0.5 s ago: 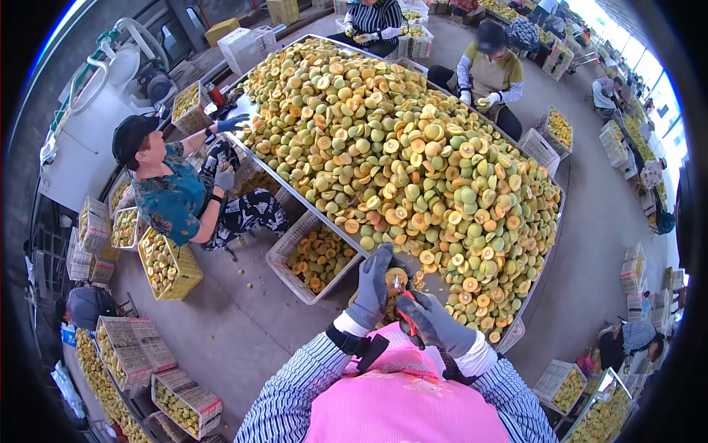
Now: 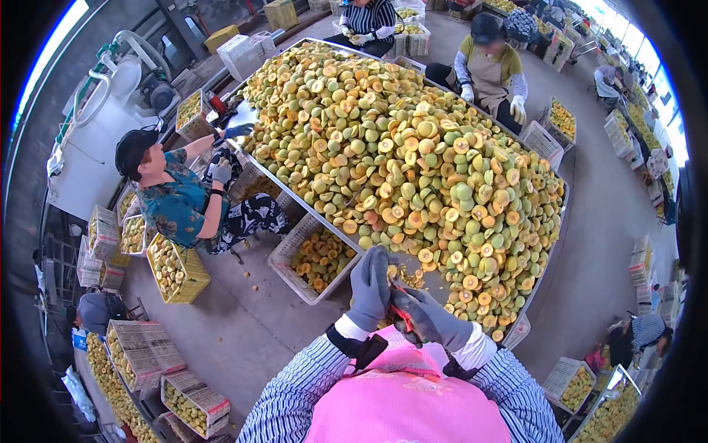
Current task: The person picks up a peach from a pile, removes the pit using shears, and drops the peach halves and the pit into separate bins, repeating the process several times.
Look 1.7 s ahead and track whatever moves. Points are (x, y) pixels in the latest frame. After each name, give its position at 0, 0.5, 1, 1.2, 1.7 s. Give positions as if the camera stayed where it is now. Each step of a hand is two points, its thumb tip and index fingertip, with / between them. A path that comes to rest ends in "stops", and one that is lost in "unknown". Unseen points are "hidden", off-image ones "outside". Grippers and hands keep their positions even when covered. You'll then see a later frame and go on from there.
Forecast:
red-handled shears: (402, 310) (429, 305) (435, 304) (423, 313) (395, 319)
yellow peach half: (392, 274) (406, 276) (409, 280) (410, 281) (368, 307)
left hand: (380, 254)/(387, 259) (406, 262)/(399, 251) (423, 254)/(425, 257) (407, 251)/(415, 271) (359, 282)/(370, 294)
right hand: (397, 293)/(395, 311) (424, 286)/(418, 315) (431, 284)/(427, 313) (418, 296)/(414, 321) (385, 326)/(394, 318)

